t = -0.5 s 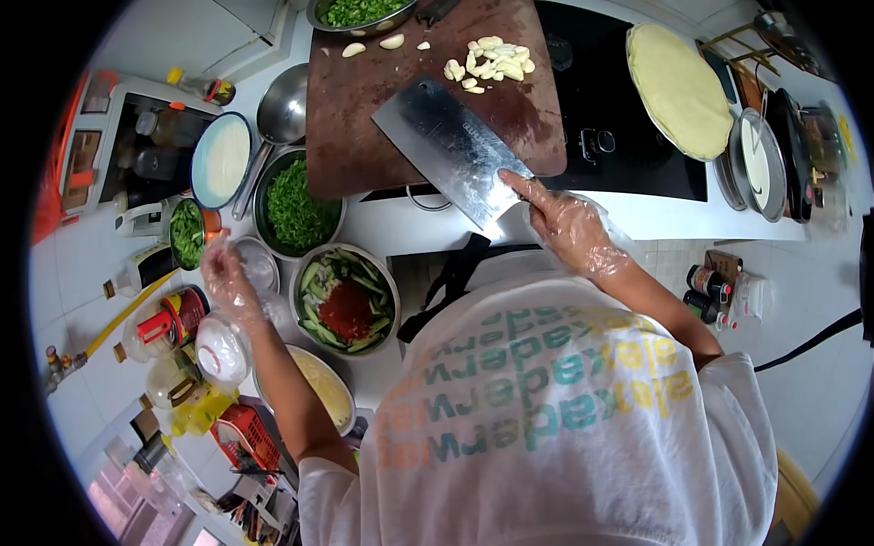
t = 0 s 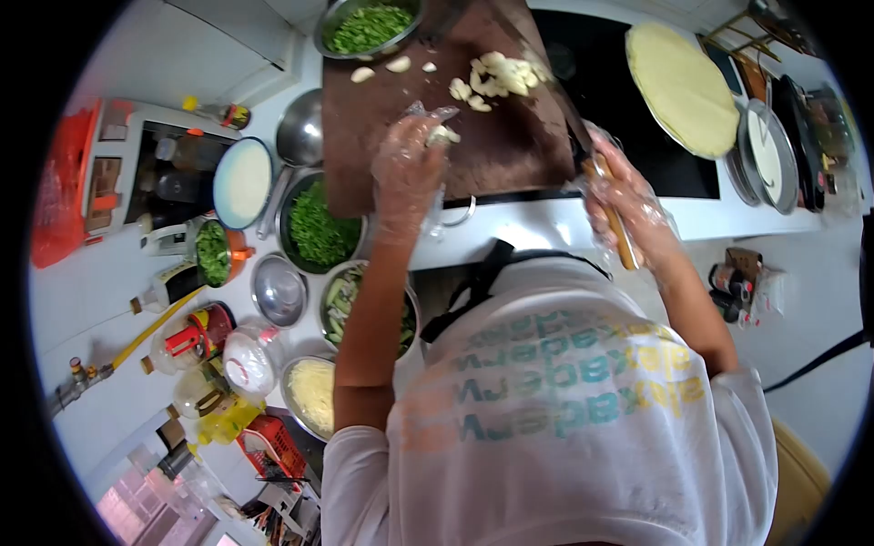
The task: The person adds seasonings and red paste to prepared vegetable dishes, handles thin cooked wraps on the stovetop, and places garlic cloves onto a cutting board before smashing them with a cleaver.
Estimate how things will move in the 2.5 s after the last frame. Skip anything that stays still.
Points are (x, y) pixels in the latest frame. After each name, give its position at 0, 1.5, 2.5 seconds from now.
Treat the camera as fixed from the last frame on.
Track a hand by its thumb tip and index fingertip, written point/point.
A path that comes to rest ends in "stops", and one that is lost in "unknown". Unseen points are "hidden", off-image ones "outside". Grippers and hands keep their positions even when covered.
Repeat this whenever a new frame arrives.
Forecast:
steel cleaver with wooden handle: (576, 134) (564, 180) (464, 155)
left hand: (431, 139)/(429, 125) (436, 147)/(437, 132) (329, 206)/(327, 208)
right hand: (594, 184)/(578, 138) (641, 250)/(623, 216) (560, 226)/(535, 186)

